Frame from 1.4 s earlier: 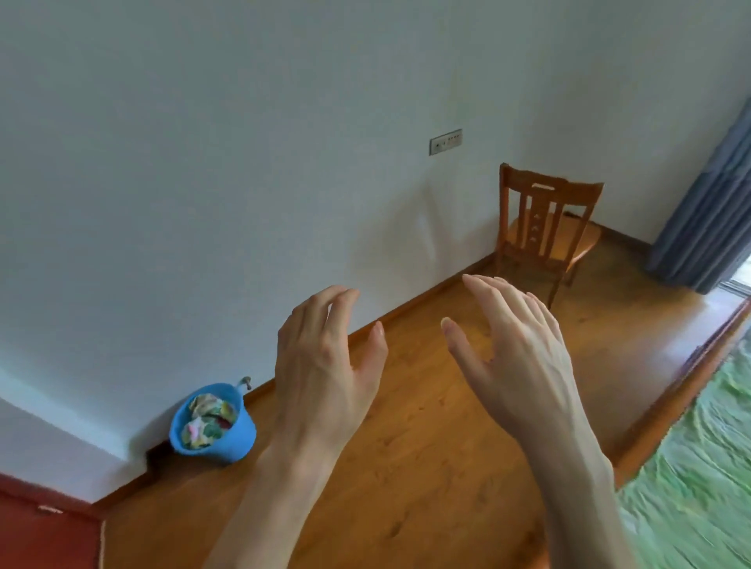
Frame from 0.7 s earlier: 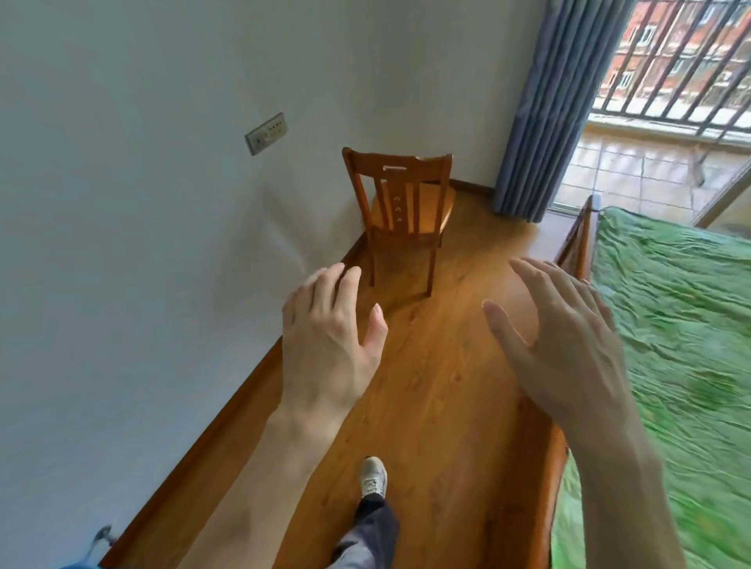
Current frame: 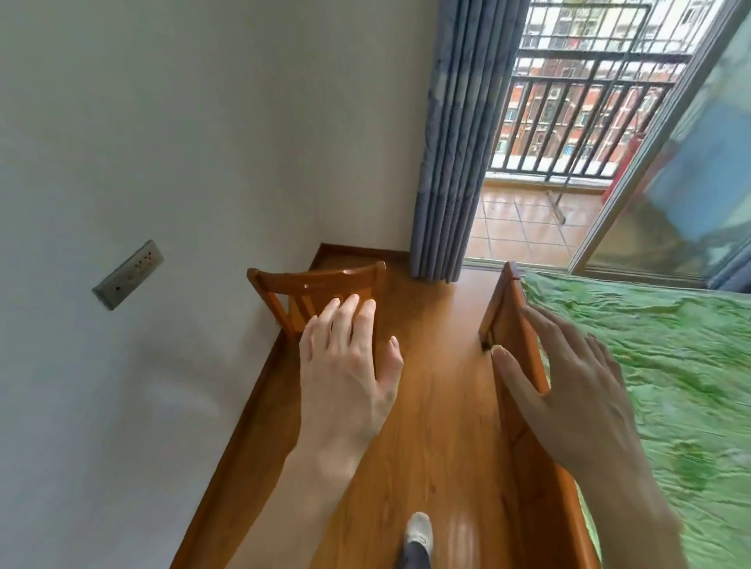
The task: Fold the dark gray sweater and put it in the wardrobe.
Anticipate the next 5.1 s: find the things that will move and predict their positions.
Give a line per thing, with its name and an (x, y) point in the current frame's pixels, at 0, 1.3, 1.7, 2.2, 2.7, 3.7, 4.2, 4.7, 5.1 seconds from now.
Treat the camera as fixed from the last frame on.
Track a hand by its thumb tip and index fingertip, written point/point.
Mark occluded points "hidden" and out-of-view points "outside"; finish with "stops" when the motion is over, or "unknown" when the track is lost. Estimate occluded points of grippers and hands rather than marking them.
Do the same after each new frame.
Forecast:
left hand: (394, 337)/(369, 304) (490, 117)/(485, 111) (514, 97)/(512, 90) (557, 87)/(557, 81) (633, 84)/(637, 79) outside outside outside outside
right hand: (502, 353)/(524, 307) (529, 127)/(543, 119) (544, 103)/(559, 100) (582, 83)/(597, 79) (645, 84)/(663, 86) outside outside outside outside

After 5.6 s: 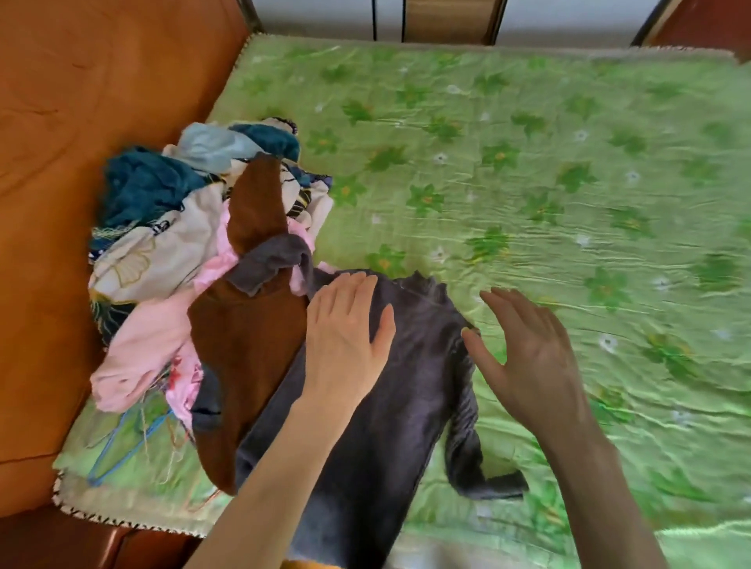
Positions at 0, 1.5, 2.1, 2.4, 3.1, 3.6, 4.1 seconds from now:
dark gray knit sweater: (373, 417) (391, 367) (518, 404) (728, 438) outside hidden outside
left hand: (383, 306)/(365, 281) (388, 277)/(379, 270) (449, 237)/(456, 218) (666, 231)/(646, 244) outside outside outside/(750, 136)
right hand: (470, 331)/(485, 298) (483, 306)/(486, 306) outside outside outside unknown

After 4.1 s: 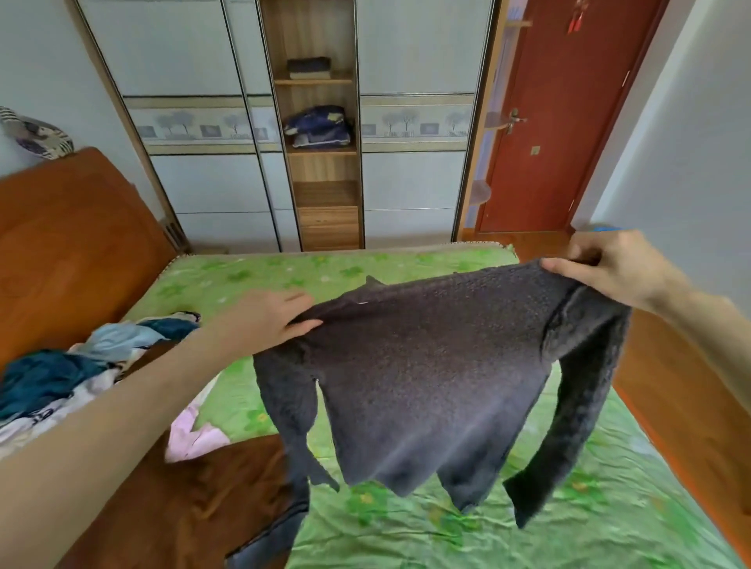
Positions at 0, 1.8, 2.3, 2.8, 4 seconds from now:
dark gray knit sweater: (434, 375) (407, 432) (403, 426) (409, 462) (405, 461)
left hand: (318, 319)/(303, 314) (326, 340)/(320, 346) (347, 354)/(345, 351) (390, 429)/(385, 411) (459, 437)/(447, 418)
right hand: (549, 258)/(582, 270) (502, 334)/(500, 337) (459, 352)/(465, 352) (428, 424)/(432, 406) (487, 422)/(488, 409)

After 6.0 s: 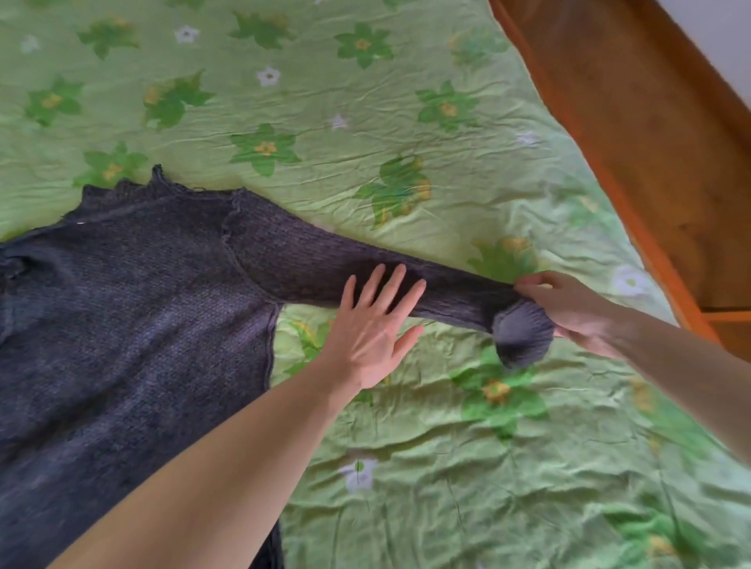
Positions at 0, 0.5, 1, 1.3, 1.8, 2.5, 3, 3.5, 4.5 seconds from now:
dark gray knit sweater: (123, 381) (144, 372) (132, 382) (103, 408) (130, 427) (170, 410) (191, 403) (135, 407) (96, 408)
left hand: (420, 323)/(418, 278) (450, 340)/(447, 286) (468, 313)/(457, 292) (435, 292)/(434, 315) (178, 277)/(183, 287) outside outside outside outside
right hand: (512, 292)/(507, 292) (582, 306)/(577, 293) (538, 298)/(545, 310) (428, 318)/(422, 299) (371, 339)/(388, 278) (222, 294)/(242, 254) (87, 311)/(90, 284) outside/(9, 272) outside

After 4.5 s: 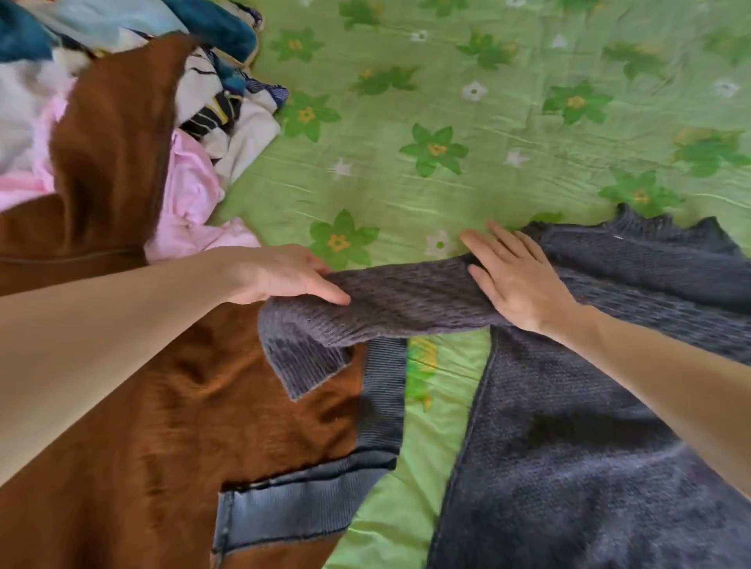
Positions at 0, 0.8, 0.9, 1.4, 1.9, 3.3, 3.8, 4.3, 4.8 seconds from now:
dark gray knit sweater: (622, 434) (605, 430) (601, 431) (603, 434) (636, 468) (586, 432) (586, 432) (584, 422) (576, 438)
left hand: (352, 304)/(341, 300) (227, 333)/(227, 331) (212, 336)/(214, 332) (338, 293)/(337, 285) (558, 328)/(540, 267) (596, 312)/(577, 267) (572, 313)/(558, 263) (590, 249)/(580, 223) (560, 253)/(600, 251)
right hand: (476, 266)/(465, 237) (392, 295)/(387, 263) (373, 313)/(374, 275) (323, 352)/(350, 274) (606, 250)/(585, 251) outside (734, 353)/outside outside outside

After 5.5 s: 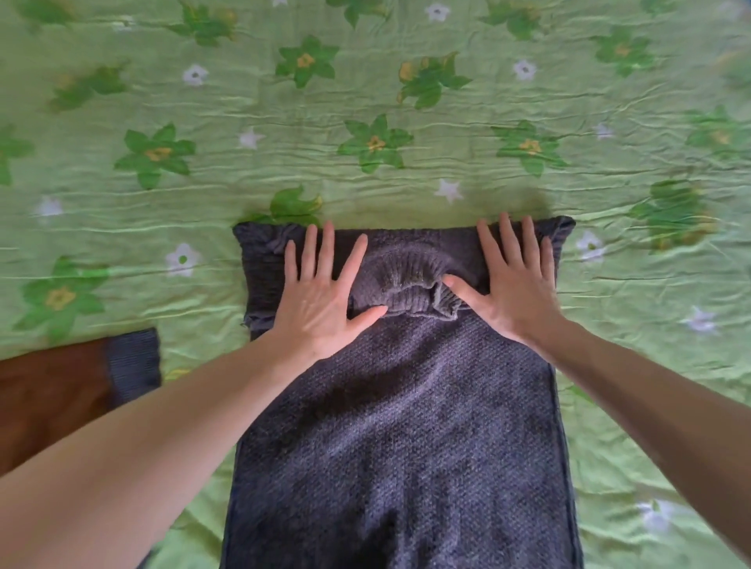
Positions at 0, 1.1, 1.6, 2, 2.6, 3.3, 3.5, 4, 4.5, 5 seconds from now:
dark gray knit sweater: (401, 399) (401, 399) (412, 407) (403, 438) (404, 459) (406, 482) (410, 468) (408, 409) (407, 369) (406, 383)
left hand: (382, 305)/(358, 238) outside/(268, 545) outside outside outside outside outside (195, 424)/(182, 442) (240, 325)/(232, 352) (316, 461)/(312, 407)
right hand: (449, 274)/(481, 222) outside/(539, 551) outside outside outside outside outside (646, 430)/(636, 426) (571, 323)/(577, 328) (508, 447)/(511, 393)

